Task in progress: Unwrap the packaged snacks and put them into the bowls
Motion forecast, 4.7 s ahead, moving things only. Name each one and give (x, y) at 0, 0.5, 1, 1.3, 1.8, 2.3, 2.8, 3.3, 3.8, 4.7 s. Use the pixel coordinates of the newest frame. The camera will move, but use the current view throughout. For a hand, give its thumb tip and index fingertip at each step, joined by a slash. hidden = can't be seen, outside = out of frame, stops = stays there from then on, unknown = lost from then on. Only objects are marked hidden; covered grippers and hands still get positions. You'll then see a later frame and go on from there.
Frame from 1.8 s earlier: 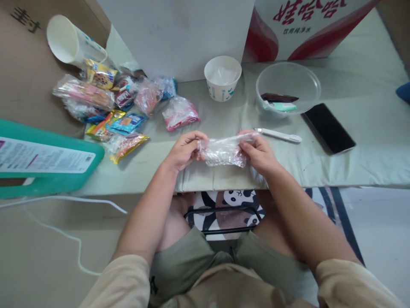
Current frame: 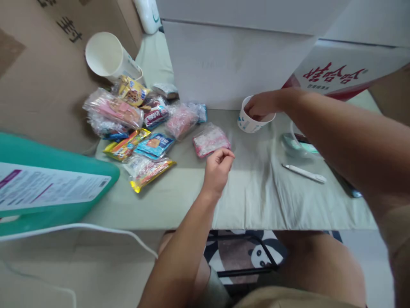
pink wafer packets: (211, 141) (212, 142) (265, 165) (258, 164) (249, 162) (259, 165) (245, 168) (255, 179) stops
clear plastic wrap: (211, 139) (210, 139) (266, 164) (260, 163) (251, 162) (261, 165) (250, 167) (255, 177) (261, 172) (247, 183)
white utility knife: (304, 173) (304, 173) (304, 173) (304, 173) (293, 175) (272, 185) (287, 174) (303, 178) stops
left hand: (231, 159)/(232, 159) (209, 154)/(208, 160) (268, 177)/(257, 163) (261, 165)/(250, 155) (258, 163)/(235, 151) (265, 167)/(242, 153) (242, 164)/(225, 152) (246, 173)/(245, 172) unknown
right hand: (249, 113)/(246, 115) (210, 153)/(216, 129) (264, 173)/(276, 167) (291, 176)/(285, 165) (292, 178)/(285, 174) (269, 185)/(266, 198) (287, 175)/(282, 171) (276, 180)/(270, 172) (315, 174)/(315, 165) (265, 193)/(259, 181)

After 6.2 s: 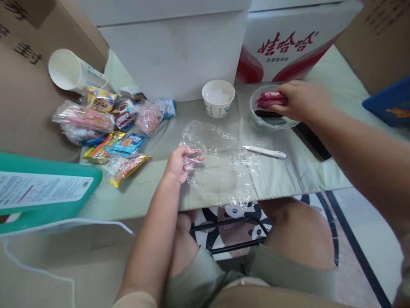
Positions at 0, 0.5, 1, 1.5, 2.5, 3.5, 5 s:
pink wafer packets: (271, 100) (271, 101) (269, 106) (275, 107) stops
clear plastic wrap: (218, 163) (221, 163) (219, 162) (209, 156) (216, 159) (217, 158) (219, 165)
left hand: (190, 154)/(187, 153) (192, 155)/(189, 154) (191, 149)/(190, 149) (175, 146)/(169, 144) (187, 166)/(183, 167) (182, 154)/(176, 153) (213, 159)/(211, 151)
right hand: (265, 109)/(276, 98) (263, 120)/(273, 91) (265, 115)/(269, 102) (231, 205)/(216, 185) (249, 169)/(245, 153) (251, 152)/(256, 136) (224, 162)/(226, 157)

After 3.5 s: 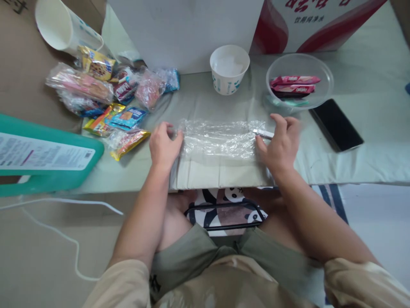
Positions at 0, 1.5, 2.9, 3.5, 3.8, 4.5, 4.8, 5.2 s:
clear plastic wrap: (220, 139) (220, 147) (221, 152) (228, 145) (232, 147) (228, 134) (226, 131) (211, 101)
left hand: (182, 133)/(176, 130) (215, 139)/(213, 131) (208, 130)/(204, 128) (219, 141)/(217, 137) (210, 135)/(212, 142) (234, 142)/(229, 129) (229, 135)/(224, 128) (211, 95)/(206, 97)
right hand: (258, 135)/(266, 118) (226, 143)/(230, 139) (237, 146)/(240, 144) (242, 139)/(241, 138) (255, 139)/(248, 141) (233, 138)/(237, 142) (229, 140)/(236, 129) (244, 129)/(244, 127)

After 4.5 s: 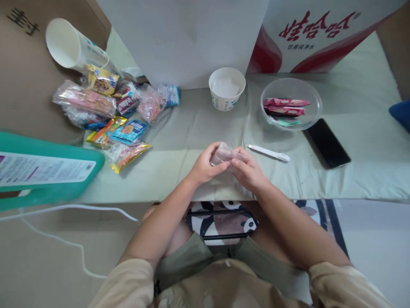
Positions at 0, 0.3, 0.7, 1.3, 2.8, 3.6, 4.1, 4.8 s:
clear plastic wrap: (224, 155) (223, 151) (210, 123) hidden (225, 85) stops
red and white biscuit packet: (120, 152) (120, 152) (120, 152) hidden (145, 149) (234, 159) (229, 159) (218, 150)
long gold snack packet: (131, 157) (131, 157) (131, 157) hidden (136, 131) (244, 173) (243, 172) (232, 140)
clear plastic wrap: (126, 154) (126, 154) (126, 154) hidden (146, 147) (236, 161) (235, 163) (224, 147)
left hand: (230, 162)/(226, 148) (226, 155)/(221, 146) (209, 118)/(205, 119) unknown
right hand: (229, 160)/(234, 161) (225, 160)/(232, 148) (240, 149)/(240, 146) (239, 146)/(236, 145) (222, 165)/(222, 164) (245, 153)/(242, 152) (243, 155)/(243, 144) (236, 164)/(228, 154)

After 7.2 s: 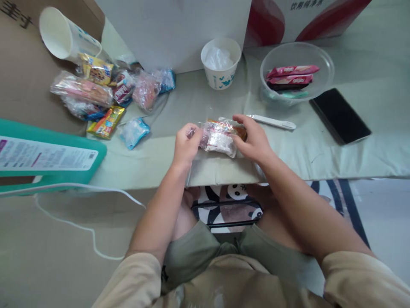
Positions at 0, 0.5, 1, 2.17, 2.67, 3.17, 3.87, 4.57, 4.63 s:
red and white biscuit packet: (220, 141) (223, 144) (223, 144) (221, 140) (229, 133) (340, 74) (289, 84) stops
long gold snack packet: (227, 128) (224, 128) (225, 129) (215, 121) (233, 122) (316, 117) (303, 61) (311, 27) (301, 36)
clear plastic wrap: (219, 136) (224, 136) (222, 137) (214, 143) (214, 143) (224, 140) stops
left hand: (204, 131)/(200, 134) (189, 134)/(186, 124) (194, 150)/(190, 153) (190, 129)/(188, 133) (185, 122)/(184, 131) (182, 123)/(179, 131) (188, 121)/(184, 129) stops
right hand: (235, 138)/(229, 119) (273, 127)/(267, 124) (247, 152)/(246, 154) (217, 153)/(218, 117) (217, 148)/(226, 111) (315, 92)/(365, 36) (297, 62)/(304, 66) (306, 42)/(304, 33) (299, 50)/(302, 45)

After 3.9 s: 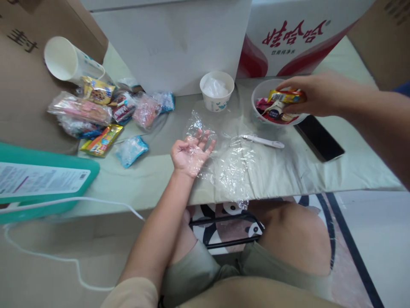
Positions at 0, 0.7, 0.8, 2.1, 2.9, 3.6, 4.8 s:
long gold snack packet: (286, 96) (289, 73) (283, 77) (286, 88) stops
clear plastic wrap: (224, 160) (224, 161) (224, 160) (216, 149) (208, 150) (215, 163) (208, 165)
left hand: (190, 143)/(186, 150) (191, 144)/(188, 150) (191, 144)/(188, 150) (181, 150)/(176, 136) (175, 133)/(163, 129) (188, 143)/(178, 134) (171, 131)/(174, 129)
right hand: (281, 95)/(287, 98) (287, 82)/(284, 74) (282, 86)/(283, 82) (263, 151)/(264, 154) (246, 162)/(257, 134) (258, 166)/(250, 147) (216, 160)/(223, 158)

